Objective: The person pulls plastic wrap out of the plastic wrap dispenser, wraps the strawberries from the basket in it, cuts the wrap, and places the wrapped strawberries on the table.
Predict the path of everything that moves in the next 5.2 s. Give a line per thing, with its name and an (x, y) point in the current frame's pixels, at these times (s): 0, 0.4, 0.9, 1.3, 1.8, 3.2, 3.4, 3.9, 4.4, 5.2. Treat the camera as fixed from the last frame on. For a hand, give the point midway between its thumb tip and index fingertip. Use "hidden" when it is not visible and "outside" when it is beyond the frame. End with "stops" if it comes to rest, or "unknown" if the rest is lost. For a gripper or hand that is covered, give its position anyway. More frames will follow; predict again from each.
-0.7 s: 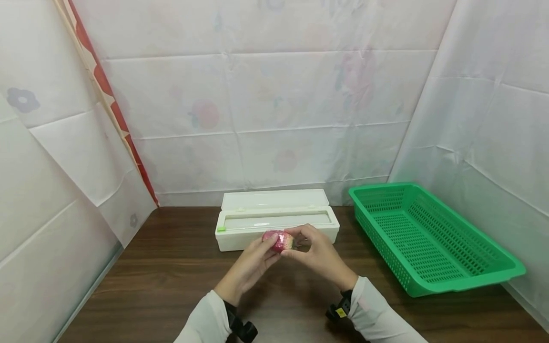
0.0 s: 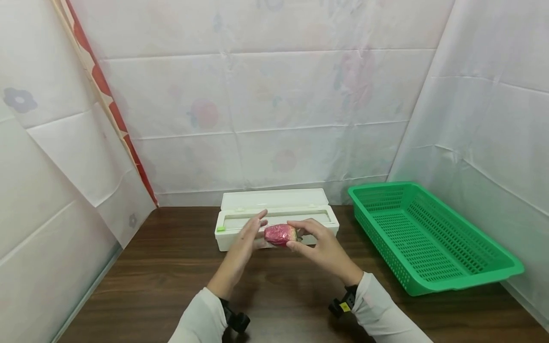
strawberry in plastic wrap: (281, 234) (281, 233) (282, 234) (281, 234) (283, 238) (279, 252) (281, 252) (282, 254) (285, 257) (281, 252)
left hand: (259, 218) (263, 226) (268, 233) (272, 234) (272, 237) (271, 259) (275, 260) (276, 260) (277, 265) (274, 260)
right hand: (280, 236) (282, 233) (282, 234) (283, 230) (280, 236) (273, 252) (275, 252) (277, 257) (278, 260) (281, 260)

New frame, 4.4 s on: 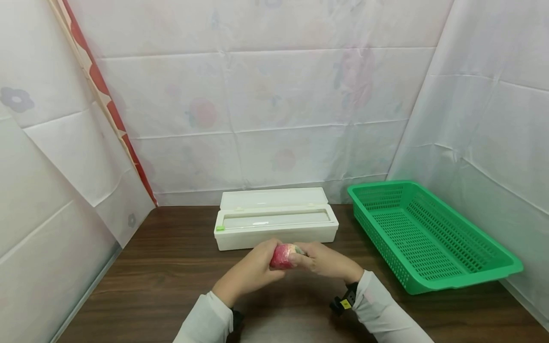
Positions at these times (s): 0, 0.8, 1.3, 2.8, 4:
left hand: (276, 264) (273, 259) (270, 262) (266, 261) (266, 267)
right hand: (277, 260) (280, 260) (289, 271) (280, 261) (278, 267)

